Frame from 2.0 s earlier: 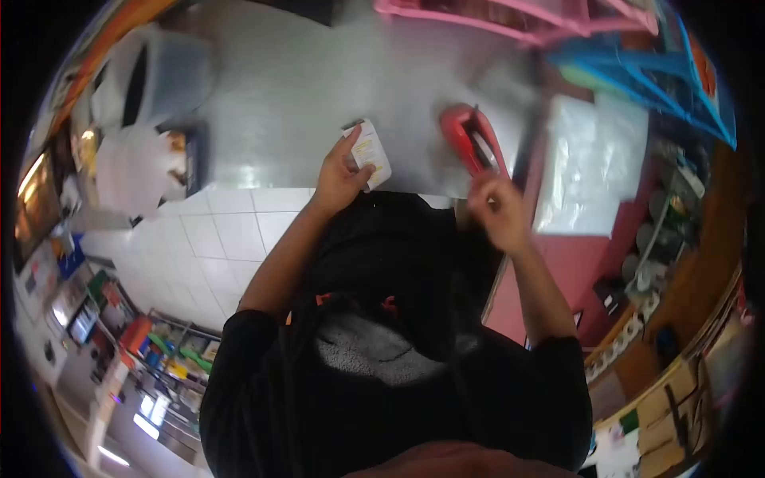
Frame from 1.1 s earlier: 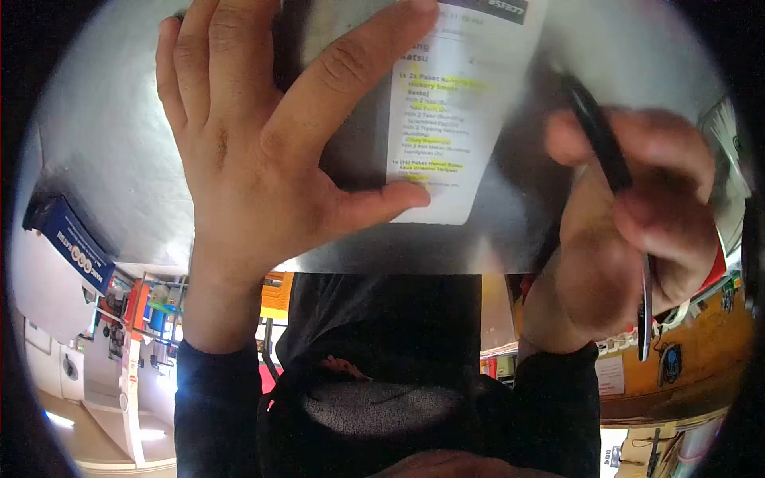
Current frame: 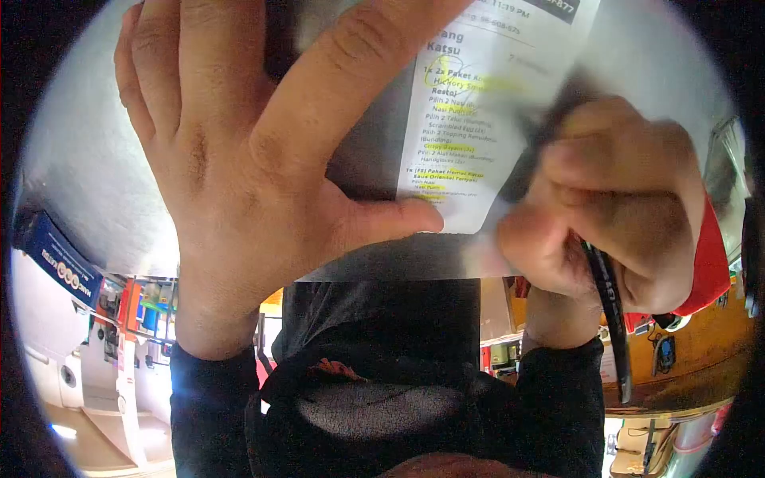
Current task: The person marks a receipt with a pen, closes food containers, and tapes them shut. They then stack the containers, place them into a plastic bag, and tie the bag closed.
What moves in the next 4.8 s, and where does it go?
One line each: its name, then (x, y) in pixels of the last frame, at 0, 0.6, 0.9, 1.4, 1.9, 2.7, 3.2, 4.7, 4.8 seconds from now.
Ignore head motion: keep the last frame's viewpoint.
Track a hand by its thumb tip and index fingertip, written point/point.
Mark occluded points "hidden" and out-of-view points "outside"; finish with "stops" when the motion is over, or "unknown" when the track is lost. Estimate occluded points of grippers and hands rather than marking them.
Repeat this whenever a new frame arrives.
printed paper receipt: hidden hidden hidden hidden hidden (486, 97) (616, 205) (603, 227) (603, 227)
black pen: (593, 257) (557, 279) (501, 282) (505, 291) (534, 303) (697, 380) (723, 349) stops
red tape dispenser: (705, 263) (705, 263) (705, 263) (705, 263) (705, 263) (705, 263) (667, 247) (656, 256) (656, 256)
right hand: (515, 180)/(562, 206) (484, 232)/(529, 254) (455, 253)/(485, 268) (462, 255)/(500, 271) (474, 276)/(523, 282) unknown

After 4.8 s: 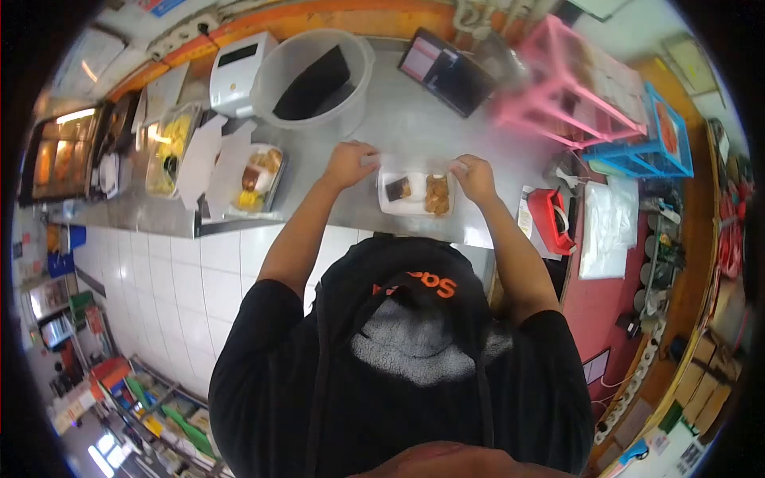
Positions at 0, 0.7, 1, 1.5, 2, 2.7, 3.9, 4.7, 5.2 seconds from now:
orange Mang Katsu food box: (416, 191) (424, 189) (426, 192) (421, 197) (416, 198) (427, 200) (492, 201) (474, 198) (470, 197)
left hand: (379, 167)/(372, 154) (389, 183)/(395, 168) (401, 219)/(395, 177) (401, 205)/(398, 177) (393, 214)/(417, 185) (417, 220)/(442, 189) (496, 233)/(495, 194) (471, 227)/(492, 195) (536, 226)/(530, 195)
right hand: (452, 169)/(454, 161) (462, 194)/(459, 186) (449, 200)/(455, 185) (445, 222)/(454, 189) (435, 232)/(432, 184) (441, 227)/(435, 191) (581, 255)/(577, 257) (543, 251)/(557, 244) (560, 247)/(572, 233)

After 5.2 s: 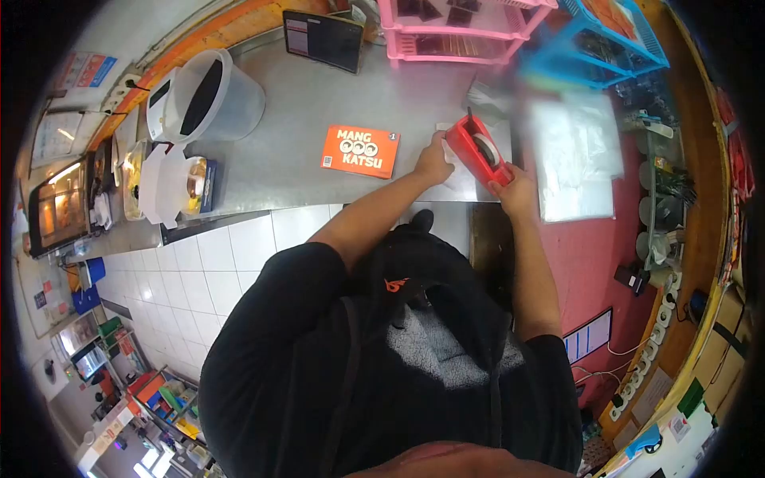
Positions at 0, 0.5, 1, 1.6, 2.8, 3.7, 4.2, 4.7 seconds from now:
printed paper receipt: (451, 158) (361, 153) (362, 150) (358, 155) (377, 117) stops
orange Mang Katsu food box: (360, 151) (364, 152) (364, 152) (360, 150) (378, 115) stops
orange Mang Katsu food box: (197, 185) (197, 185) (197, 185) (197, 185) (199, 189) (289, 162) stops
left hand: (453, 165)/(439, 131) (356, 173)/(360, 138) (346, 162)/(351, 134) (345, 166)/(352, 126) (193, 218)/(195, 217) (260, 137)/(263, 129) (275, 197)/(268, 166) (258, 169)/(262, 152)
right hand: (491, 184)/(507, 165) (498, 168)/(501, 170) (519, 196)/(522, 201) (346, 150)/(366, 144) (380, 156)/(404, 123) (294, 119)/(296, 109) (310, 168)/(308, 155) (309, 169)/(305, 146)

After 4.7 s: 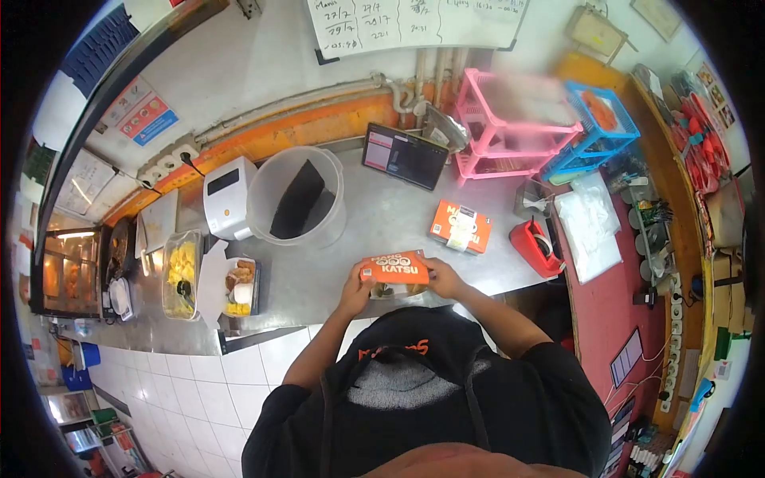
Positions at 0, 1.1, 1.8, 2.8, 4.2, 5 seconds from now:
orange Mang Katsu food box: (396, 272) (396, 277) (396, 265) (396, 256) (383, 214) (383, 214)
orange Mang Katsu food box: (240, 287) (240, 287) (240, 287) (240, 287) (249, 299) (394, 283)
left hand: (373, 279)/(368, 263) (397, 296)/(404, 263) (402, 288)/(395, 257) (406, 278)/(392, 248) (246, 327)/(246, 324) (366, 303)/(362, 300)
right hand: (422, 278)/(416, 257) (418, 296)/(399, 255) (553, 256)/(556, 261) (399, 273)/(406, 273) (399, 260)/(389, 235) (432, 291)/(428, 292)

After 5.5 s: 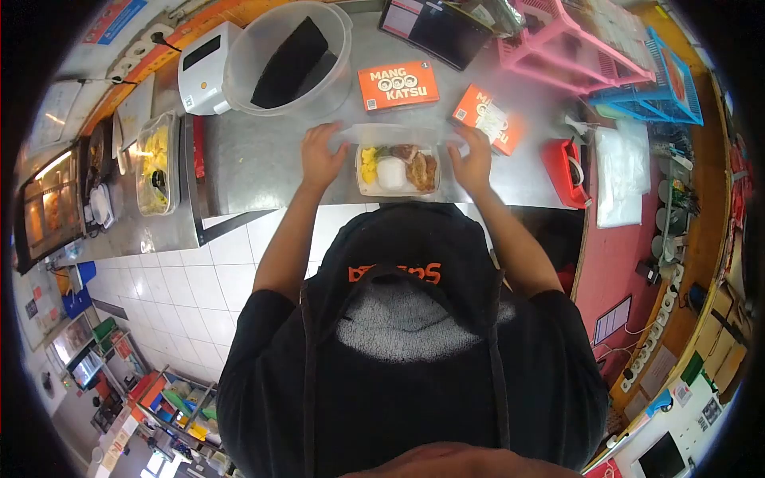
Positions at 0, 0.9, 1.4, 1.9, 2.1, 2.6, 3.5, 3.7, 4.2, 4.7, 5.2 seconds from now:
orange Mang Katsu food box: (397, 167) (400, 171) (402, 167) (396, 169) (397, 170) (396, 167) (381, 152) (379, 149) (375, 145) (399, 154) (394, 165)
left hand: (346, 143)/(339, 127) (364, 199)/(365, 167) (373, 177)/(367, 156) (380, 191)/(367, 158) (382, 198)/(391, 155) (382, 190)/(400, 162) (418, 186)/(414, 147) (423, 187)/(418, 146) (420, 183)/(419, 144) (418, 180)/(413, 141) (404, 173)/(393, 139)
right hand: (452, 142)/(459, 131) (434, 174)/(436, 161) (434, 172)/(432, 154) (420, 201)/(431, 156) (421, 197)/(417, 148) (424, 194)/(411, 151) (586, 187)/(594, 181) (577, 189)/(577, 191) (582, 214)/(583, 211) (470, 175)/(468, 175) (424, 178)/(433, 170)

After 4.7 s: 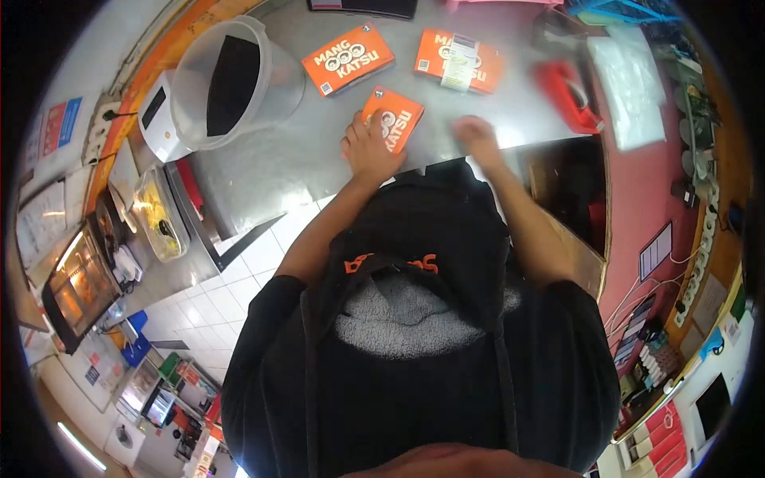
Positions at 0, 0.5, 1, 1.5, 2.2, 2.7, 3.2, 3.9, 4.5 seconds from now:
printed paper receipt: (460, 62) (460, 62) (460, 62) (460, 62) (438, 43) (338, 142) (418, 83) stops
orange Mang Katsu food box: (459, 61) (459, 61) (459, 61) (459, 61) (431, 51) (330, 145) (421, 80) stops
orange Mang Katsu food box: (348, 59) (348, 59) (356, 56) (379, 118) (390, 102) stops
left hand: (400, 148)/(380, 110) (379, 148)/(360, 114) (362, 147)/(355, 126) (299, 187)/(292, 183) (295, 161)/(304, 146) (290, 155)/(315, 139) (417, 86)/(436, 84) (381, 177)/(373, 167) (419, 177)/(405, 167)
right hand: (456, 127)/(454, 127) (408, 144)/(415, 132) (354, 72)/(317, 50) (354, 156)/(309, 130) (424, 76)/(402, 17) (379, 182)/(318, 139) (648, 123)/(651, 113) (627, 96)/(627, 92) (626, 97)/(621, 97)

